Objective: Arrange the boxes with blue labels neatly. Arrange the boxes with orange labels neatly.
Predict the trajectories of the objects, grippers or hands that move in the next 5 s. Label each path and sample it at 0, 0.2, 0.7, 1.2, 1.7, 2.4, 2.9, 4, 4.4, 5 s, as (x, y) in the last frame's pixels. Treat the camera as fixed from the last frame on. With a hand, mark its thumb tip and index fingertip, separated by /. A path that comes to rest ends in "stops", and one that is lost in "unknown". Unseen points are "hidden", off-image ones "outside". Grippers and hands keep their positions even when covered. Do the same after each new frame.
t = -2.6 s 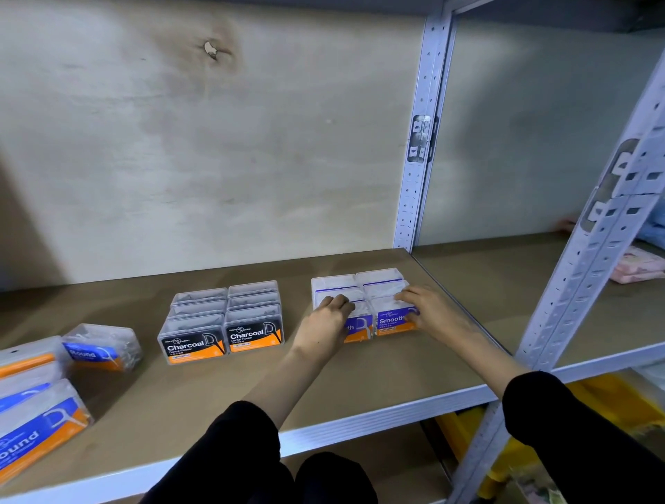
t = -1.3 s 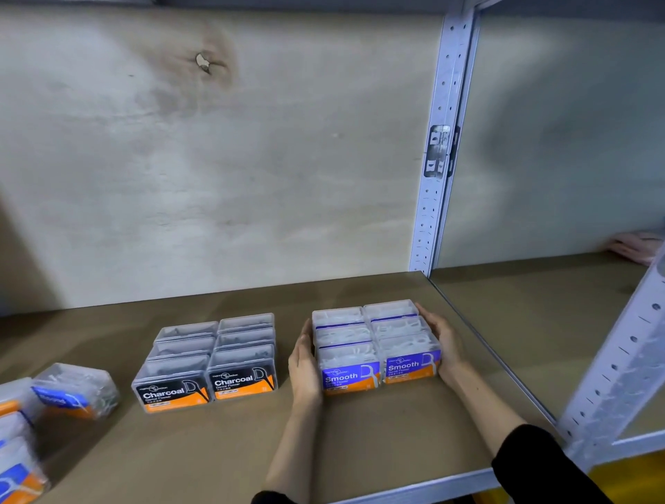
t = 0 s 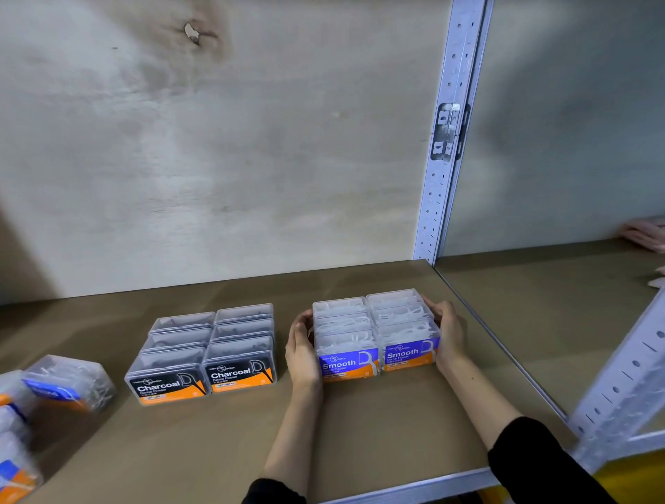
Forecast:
left hand: (298, 323)/(313, 311) (298, 321)/(314, 309) (298, 318)/(312, 305) (298, 320)/(316, 309) (296, 321)/(311, 307) (295, 347)/(308, 334) (300, 381)/(310, 367) (307, 336)/(306, 320) (312, 334)/(312, 319) (301, 331)/(299, 316)
right hand: (439, 300)/(420, 303) (437, 298)/(420, 304) (436, 296)/(417, 298) (439, 302)/(417, 295) (442, 302)/(419, 294) (475, 333)/(449, 323) (489, 364)/(455, 353) (434, 311)/(415, 309) (436, 314)/(417, 315) (440, 309)/(422, 303)

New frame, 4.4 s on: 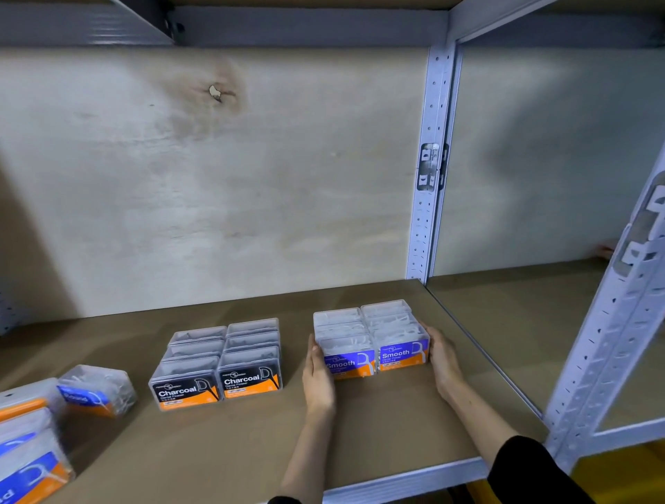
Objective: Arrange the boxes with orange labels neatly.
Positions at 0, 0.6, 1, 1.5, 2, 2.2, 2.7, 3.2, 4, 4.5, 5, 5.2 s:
left hand: (314, 345)/(313, 332) (304, 342)/(302, 329) (310, 334)/(312, 322) (309, 334)/(313, 323) (304, 354)/(306, 341) (305, 365)/(308, 352) (328, 393)/(327, 376) (335, 372)/(339, 351) (328, 355)/(338, 335) (286, 392)/(300, 372) (129, 456)/(148, 423) (75, 465)/(98, 433)
right hand: (426, 326)/(408, 328) (429, 321)/(414, 317) (421, 314)/(404, 312) (425, 316)/(406, 312) (449, 342)/(431, 333) (457, 354)/(438, 343) (433, 370)/(416, 369) (384, 408)/(378, 397) (378, 412)/(371, 397) (320, 413)/(313, 402) (171, 441)/(166, 427) (129, 446)/(127, 431)

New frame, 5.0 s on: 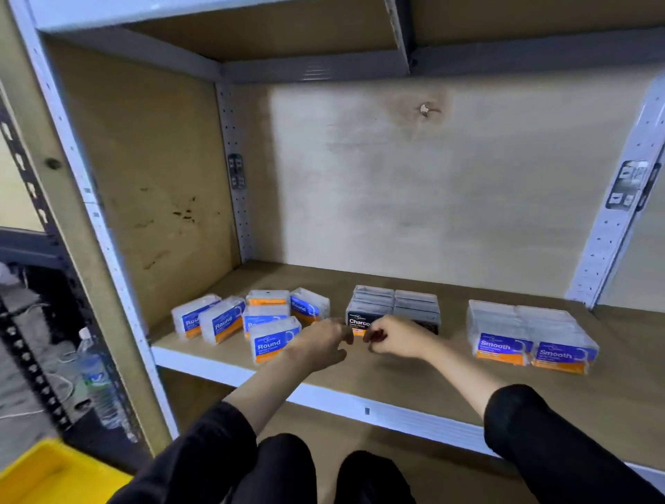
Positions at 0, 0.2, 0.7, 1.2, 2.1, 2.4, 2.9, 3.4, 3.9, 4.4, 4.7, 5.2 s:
blue-label Round floss box: (268, 300) (268, 300) (268, 300) (268, 294) (268, 274) (257, 287) (265, 288) (272, 286) (271, 285) (259, 273) stops
blue-label Round floss box: (310, 306) (310, 306) (310, 306) (309, 300) (312, 299) (311, 299) (309, 296) (301, 293) (300, 291) (299, 283) stops
blue-label Round floss box: (222, 319) (222, 319) (222, 319) (222, 319) (222, 319) (222, 319) (222, 319) (222, 319) (222, 319) (222, 319) (229, 316) (254, 310)
blue-label Round floss box: (265, 316) (265, 316) (265, 316) (265, 316) (265, 316) (265, 316) (265, 316) (265, 316) (265, 316) (265, 316) (263, 321) (290, 312)
left hand: (345, 345)/(353, 332) (318, 337)/(326, 326) (262, 288)/(271, 278) (263, 291)/(269, 282) (265, 283)/(260, 274) (254, 292)/(252, 266) (262, 286)/(274, 273) (272, 285)/(282, 274) (272, 286)/(282, 272) (236, 284)/(240, 281) (217, 359)/(224, 330) (245, 308)/(258, 294)
right hand: (370, 346)/(363, 339) (345, 339)/(340, 332) (313, 295)/(312, 289) (308, 299)/(315, 286) (311, 300)/(316, 294) (308, 298)/(315, 288) (315, 292)/(313, 281) (304, 291)/(308, 280) (300, 291)/(301, 277) (263, 307)/(261, 296) (263, 312)/(259, 302) (298, 302)/(296, 296)

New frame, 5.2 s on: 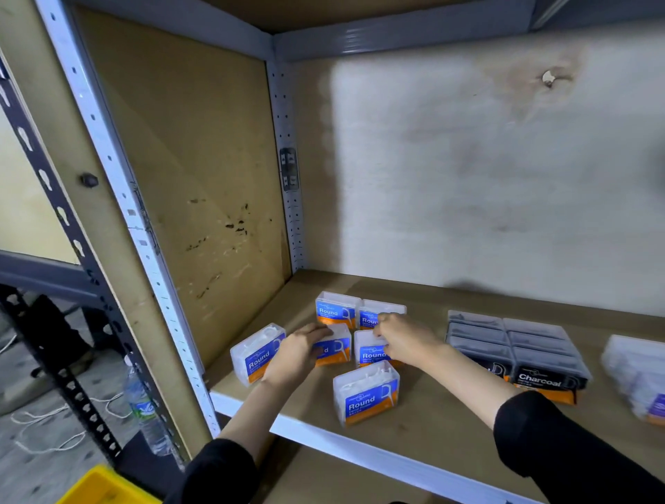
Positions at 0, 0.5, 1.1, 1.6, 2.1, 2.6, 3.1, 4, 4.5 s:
blue-label Round floss box: (329, 346) (331, 338) (335, 326) (336, 325) (333, 317) stops
blue-label Round floss box: (374, 349) (379, 342) (374, 332) (375, 332) (378, 325) stops
blue-label Round floss box: (257, 353) (257, 353) (257, 353) (257, 353) (257, 353) (264, 354) (288, 365) (330, 341) (330, 338)
blue-label Round floss box: (367, 393) (367, 393) (367, 393) (367, 393) (367, 393) (363, 396) (373, 370) (372, 348) (372, 345)
left hand: (319, 343)/(331, 323) (320, 337)/(328, 313) (319, 326)/(331, 305) (320, 322)/(332, 307) (282, 314)/(289, 304) (259, 350)/(263, 330) (272, 358)/(286, 347) (311, 338)/(325, 322) (314, 331)/(326, 316)
right hand: (385, 337)/(378, 327) (391, 336)/(382, 320) (386, 328)/(380, 316) (383, 329)/(377, 313) (373, 342)/(362, 334) (365, 390)/(355, 362) (382, 363)/(378, 346) (391, 343)/(379, 328) (387, 341)/(374, 324)

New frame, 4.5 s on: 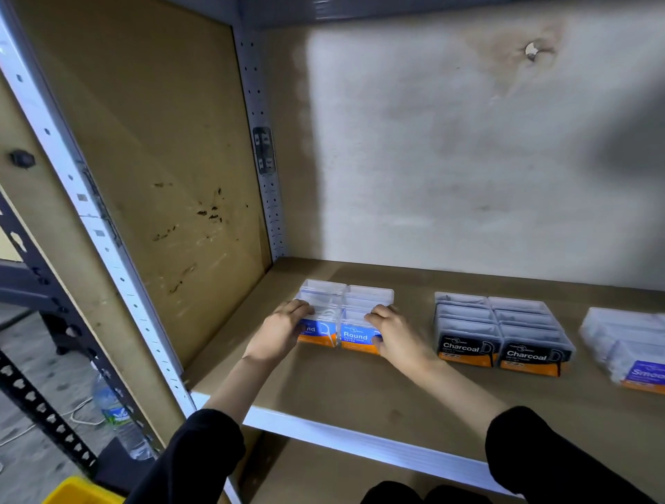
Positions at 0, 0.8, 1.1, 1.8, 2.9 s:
left hand: (300, 321)/(312, 304) (304, 325)/(311, 306) (281, 296)/(292, 292) (289, 292)/(306, 287) (290, 294)/(305, 289)
right hand: (376, 326)/(362, 310) (372, 327)/(361, 307) (411, 305)/(397, 296) (395, 301)/(385, 297) (400, 307)/(389, 293)

